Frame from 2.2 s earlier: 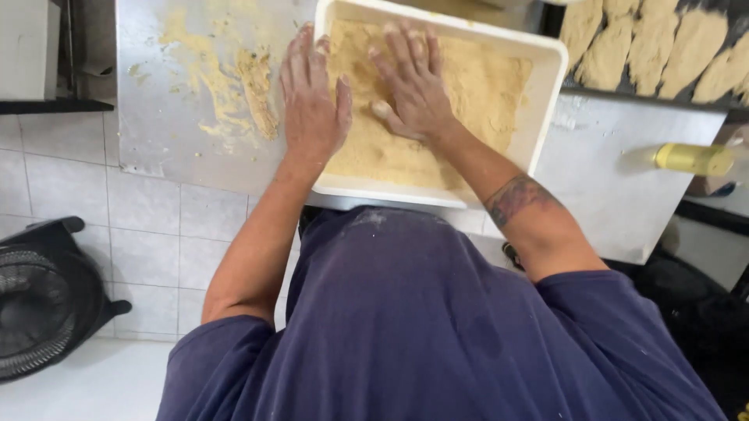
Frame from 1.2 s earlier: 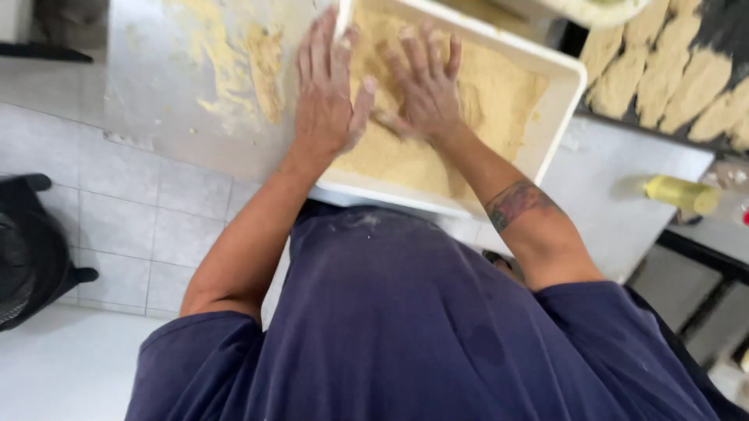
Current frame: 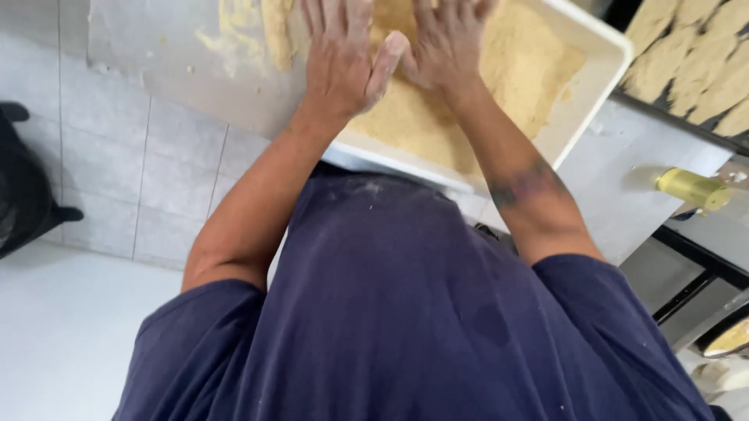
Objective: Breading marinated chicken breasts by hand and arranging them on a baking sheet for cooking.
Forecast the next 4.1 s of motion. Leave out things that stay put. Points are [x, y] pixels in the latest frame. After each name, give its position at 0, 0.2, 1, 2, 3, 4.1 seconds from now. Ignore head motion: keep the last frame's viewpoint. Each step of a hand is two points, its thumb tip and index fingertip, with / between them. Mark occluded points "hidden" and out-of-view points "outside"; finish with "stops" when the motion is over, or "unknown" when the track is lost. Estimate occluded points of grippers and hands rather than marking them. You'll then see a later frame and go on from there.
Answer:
broad chicken breast cutlet: hidden hidden hidden hidden [481, 80] [545, 86]
left hand: [394, 42]/outside [398, 41]/outside [402, 45]/outside [410, 39]/outside [425, 61]/[435, 21] [443, 75]/[453, 20]
right hand: [389, 42]/outside [386, 46]/outside [382, 60]/outside [537, 62]/[564, 35] [448, 102]/[482, 76] [574, 100]/[567, 93]

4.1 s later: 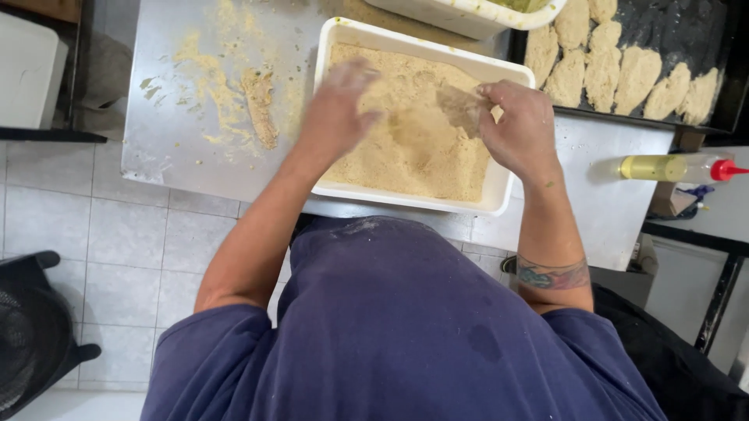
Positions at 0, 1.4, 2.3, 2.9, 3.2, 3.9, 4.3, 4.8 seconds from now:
broad chicken breast cutlet: [459, 103] [393, 107] stops
left hand: [382, 114]/[378, 76] [388, 182]/[365, 145] [348, 115]/[356, 97] [351, 118]/[348, 93] [355, 116]/[351, 87] [357, 117]/[348, 84] stops
right hand: [483, 106]/[476, 103] [450, 169]/[469, 152] [381, 115]/[365, 69] [371, 131]/[358, 91] [375, 128]/[368, 84] [343, 120]/[328, 76] [423, 122]/[438, 98] [457, 132]/[464, 119]

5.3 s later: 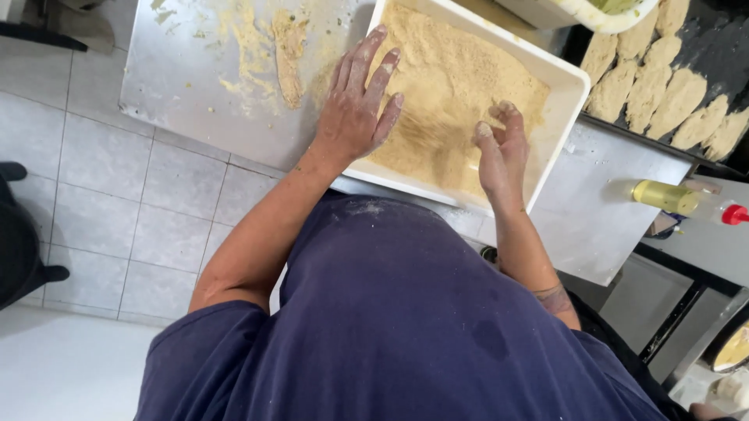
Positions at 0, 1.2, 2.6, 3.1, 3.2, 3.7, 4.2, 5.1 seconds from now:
white tub of breadcrumbs: [462, 103] [462, 103] [433, 113] [452, 119] [454, 114] [461, 118] [468, 114] [468, 114]
broad chicken breast cutlet: [439, 99] [459, 97] [644, 146] [671, 75] [675, 66] [688, 32] [728, 40] [728, 40]
left hand: [402, 91]/[399, 51] [402, 96]/[403, 57] [364, 71]/[340, 59] [392, 66]/[366, 57] [394, 61]/[364, 51] [394, 64]/[372, 51] [417, 172]/[407, 124] [406, 109]/[409, 71]
right hand: [481, 124]/[492, 108] [468, 107]/[478, 88] [643, 151]/[647, 130] unknown

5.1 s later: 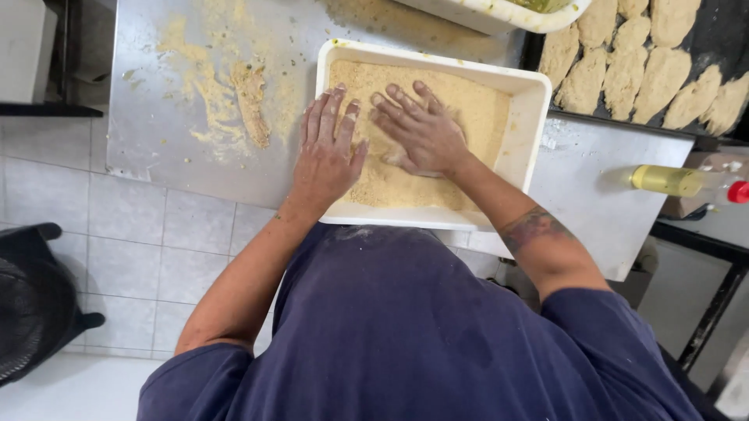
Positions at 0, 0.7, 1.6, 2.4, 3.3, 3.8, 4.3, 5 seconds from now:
white tub of breadcrumbs: [428, 137] [428, 137] [428, 137] [428, 137] [398, 146] [393, 143] [423, 136] [423, 136]
small oval chicken cutlet: hidden hidden [427, 145] [461, 149] [706, 49] hidden hidden hidden
left hand: [362, 141]/[357, 107] [368, 148]/[356, 109] [391, 150]/[394, 119] [437, 158]/[466, 98] [332, 110]/[314, 87] [337, 106]/[314, 88] [358, 111]/[353, 90] [406, 200]/[379, 155]
right hand: [388, 152]/[376, 106] [387, 150]/[390, 101] [440, 155]/[460, 129] [461, 157]/[466, 145] [698, 66]/[705, 53] unknown

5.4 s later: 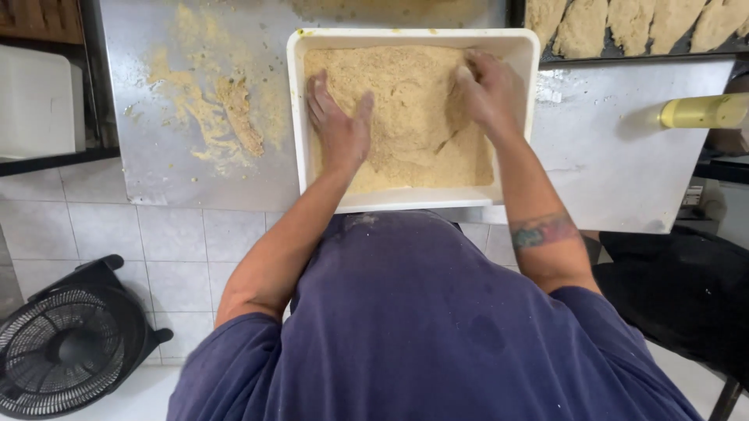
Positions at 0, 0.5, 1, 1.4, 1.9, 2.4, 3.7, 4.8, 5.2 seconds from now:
left hand: [371, 91]/[319, 70] [384, 103]/[381, 78] [307, 105]/[289, 76] [309, 102]/[284, 72] [316, 104]/[289, 70] [318, 106]/[285, 68] [313, 105]/[283, 70] [333, 118]/[299, 74] [313, 109]/[283, 69]
right hand: [462, 65]/[460, 56] [474, 85]/[459, 72] [348, 141]/[327, 93] [324, 142]/[303, 100] [370, 138]/[361, 81] [356, 140]/[351, 80] [390, 115]/[393, 67] [370, 139]/[372, 75] [443, 115]/[456, 103]

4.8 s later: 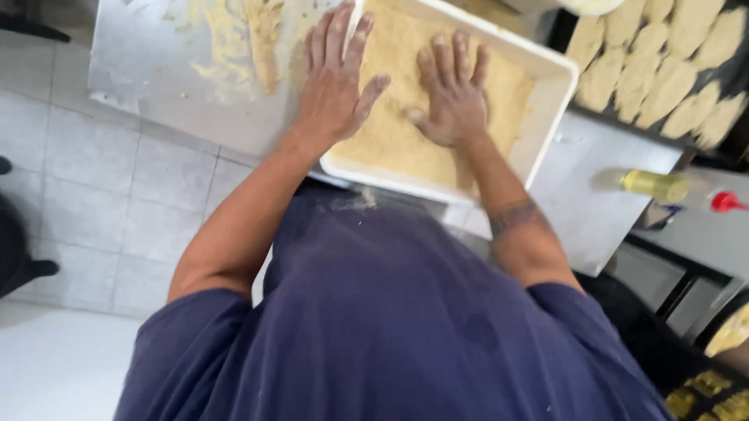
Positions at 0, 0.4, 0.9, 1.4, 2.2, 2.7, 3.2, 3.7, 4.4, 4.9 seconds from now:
triangular chicken breast cutlet: hidden hidden hidden [440, 120] [467, 103] [473, 97] [464, 104] [498, 109] [539, 103] [540, 99]
left hand: [389, 78]/[370, 19] [378, 60]/[357, 6] [383, 61]/[361, 7] [431, 100]/[443, 63] [439, 102]/[460, 87] [452, 109]/[463, 83] [440, 108]/[456, 94] [437, 105]/[448, 76] [390, 97]/[398, 85] [375, 96]/[384, 102]
right hand: [403, 114]/[423, 50] [480, 113]/[489, 105] [462, 117]/[478, 103] [473, 121]/[470, 109] [468, 117]/[472, 93] [489, 106]/[488, 75] [484, 107]/[483, 76] [527, 114]/[537, 78] [564, 103]/[575, 76] [567, 98]/[579, 75]

